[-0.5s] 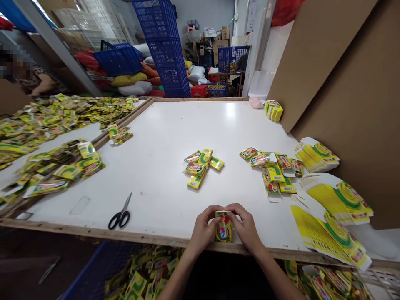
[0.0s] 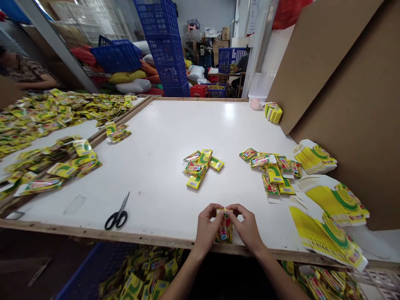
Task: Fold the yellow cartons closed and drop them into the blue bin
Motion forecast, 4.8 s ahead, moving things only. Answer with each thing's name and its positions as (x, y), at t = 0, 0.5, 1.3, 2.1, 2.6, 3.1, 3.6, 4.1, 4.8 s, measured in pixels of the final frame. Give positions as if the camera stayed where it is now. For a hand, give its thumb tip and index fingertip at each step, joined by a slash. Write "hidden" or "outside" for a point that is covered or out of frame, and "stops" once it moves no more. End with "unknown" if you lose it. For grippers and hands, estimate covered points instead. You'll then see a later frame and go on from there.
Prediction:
yellow carton: (195, 180) (195, 180) (214, 188) (226, 228) (223, 228) (223, 228) (163, 248) hidden hidden
yellow carton: (274, 173) (274, 173) (274, 173) (274, 173) (274, 173) (274, 173) (273, 174) (230, 212) (229, 227)
left hand: (226, 211)/(225, 212) (217, 218)/(220, 215) (214, 192)/(210, 189) (227, 218)/(225, 215) (224, 214)/(226, 212) (225, 214)/(226, 214) (166, 228)/(166, 224) (222, 214)/(218, 203) (228, 216)/(230, 217)
right hand: (228, 211)/(226, 211) (230, 215)/(226, 213) (232, 207)/(231, 202) (234, 212)/(231, 215) (230, 215)/(227, 214) (230, 214)/(228, 215) (266, 175)/(274, 171) (243, 203)/(230, 204) (235, 213)/(232, 213)

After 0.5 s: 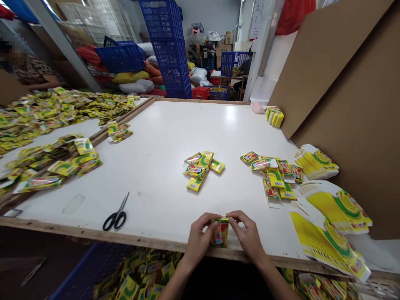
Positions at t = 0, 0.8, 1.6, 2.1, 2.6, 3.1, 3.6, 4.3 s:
yellow carton: (195, 182) (214, 190) (226, 231) (224, 231) (223, 230) (162, 251) hidden hidden
yellow carton: (276, 178) (276, 178) (276, 178) (276, 178) (276, 178) (274, 176) (230, 214) (229, 230)
left hand: (217, 220)/(220, 218) (214, 194)/(210, 190) (227, 220)/(225, 217) (225, 216)/(226, 214) (225, 217)/(226, 217) (165, 229)/(165, 225) (222, 217)/(218, 205) (228, 218)/(230, 219)
right hand: (230, 218)/(226, 215) (232, 209)/(231, 204) (234, 215)/(231, 218) (230, 218)/(227, 217) (230, 217)/(228, 217) (266, 178)/(274, 174) (244, 205)/(230, 206) (235, 215)/(232, 215)

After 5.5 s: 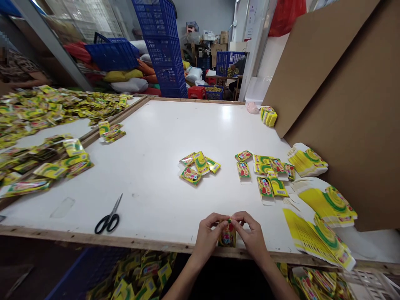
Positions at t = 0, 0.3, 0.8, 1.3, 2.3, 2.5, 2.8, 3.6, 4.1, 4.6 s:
yellow carton: (227, 233) (213, 232) hidden hidden hidden hidden hidden hidden hidden hidden
yellow carton: (265, 187) (265, 187) (264, 187) (249, 189) (225, 230) (223, 232) (223, 234) (201, 237) hidden hidden
yellow carton: (243, 169) (243, 169) (243, 169) (243, 169) (243, 169) (243, 169) (243, 169) (243, 169) (239, 178) (234, 228)
left hand: (228, 221)/(231, 220) (207, 221)/(209, 213) (177, 221)/(176, 216) (205, 219)/(207, 218) (224, 223)/(222, 208) (224, 225)/(225, 214) (224, 220)/(226, 217) (200, 222)/(203, 219) (186, 234)/(189, 232) (231, 218)/(227, 208)
right hand: (233, 221)/(231, 222) (243, 207)/(245, 203) (260, 200)/(260, 202) (255, 200)/(254, 199) (232, 214)/(228, 211) (231, 218)/(227, 217) (229, 220)/(227, 217) (236, 196)/(234, 194) (234, 183)/(234, 178) (237, 200)/(240, 208)

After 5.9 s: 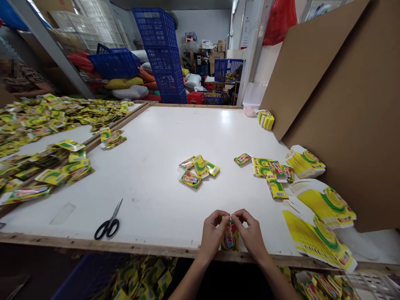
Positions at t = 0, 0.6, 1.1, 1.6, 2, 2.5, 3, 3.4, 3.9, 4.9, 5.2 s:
yellow carton: (229, 234) (167, 257) hidden hidden hidden hidden hidden hidden hidden hidden hidden
yellow carton: (191, 179) (191, 179) (193, 201) (221, 231) (224, 234) (225, 232) (224, 232) (197, 239) hidden hidden hidden
yellow carton: (212, 169) (212, 169) (212, 169) (212, 169) (212, 169) (212, 169) (212, 169) (212, 169) (210, 167) (218, 219) (222, 232)
left hand: (230, 217)/(230, 219) (167, 244)/(167, 241) (190, 211)/(180, 203) (221, 225)/(223, 219) (223, 221)/(225, 219) (227, 215)/(226, 217) (225, 217)/(226, 218) (194, 223)/(197, 222) (180, 225)/(181, 216) (217, 223)/(212, 206) (221, 230)/(220, 216)
right hand: (233, 216)/(232, 220) (208, 193)/(207, 190) (196, 212)/(200, 197) (227, 219)/(224, 217) (228, 220)/(225, 220) (229, 215)/(228, 218) (229, 216)/(229, 222) (225, 194)/(223, 196) (208, 176)/(202, 169) (221, 217)/(226, 207) (225, 220)/(221, 219)

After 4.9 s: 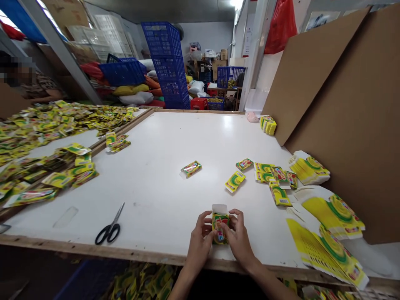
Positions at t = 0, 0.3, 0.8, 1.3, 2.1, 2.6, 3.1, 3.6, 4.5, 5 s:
yellow carton: (220, 226) (223, 240) (226, 243) (226, 240) (226, 242) (216, 242) hidden hidden hidden hidden
yellow carton: (235, 182) (235, 182) (235, 182) (235, 182) (235, 182) (235, 182) (228, 189) (223, 233) (226, 239) (220, 244)
left hand: (218, 230)/(213, 213) (223, 238)/(222, 223) (225, 228)/(226, 226) (227, 221)/(227, 222) (227, 233)/(228, 228) (212, 230)/(215, 228) (153, 248)/(151, 235) (223, 229)/(218, 216) (228, 223)/(227, 223) (217, 233)/(220, 231)
right hand: (223, 224)/(228, 214) (227, 227)/(223, 226) (229, 228)/(226, 228) (230, 221)/(228, 225) (232, 233)/(230, 230) (235, 221)/(233, 223) (231, 195)/(225, 186) (233, 225)/(232, 216) (231, 222)/(229, 223) (233, 232)/(230, 229)

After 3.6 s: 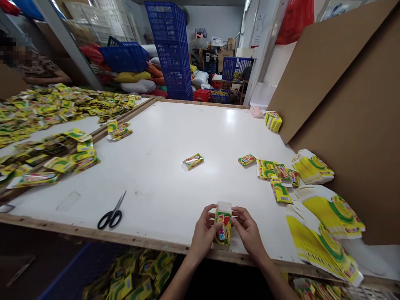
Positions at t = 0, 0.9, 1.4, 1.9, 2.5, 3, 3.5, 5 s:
yellow carton: (223, 226) (227, 232) (220, 236) hidden hidden hidden hidden hidden
yellow carton: (193, 161) (193, 161) (193, 161) (193, 161) (225, 226) (226, 236) (227, 238) hidden
left hand: (223, 222)/(218, 209) (228, 217)/(227, 217) (217, 226)/(220, 224) (189, 176)/(181, 163) (220, 229)/(233, 209) (228, 228)/(227, 223) (227, 224)/(227, 221) (154, 234)/(156, 226)
right hand: (233, 219)/(232, 210) (231, 216)/(229, 216) (232, 226)/(229, 222) (229, 218)/(226, 218) (230, 215)/(229, 205) (233, 226)/(229, 222) (232, 224)/(227, 224) (270, 169)/(281, 163)

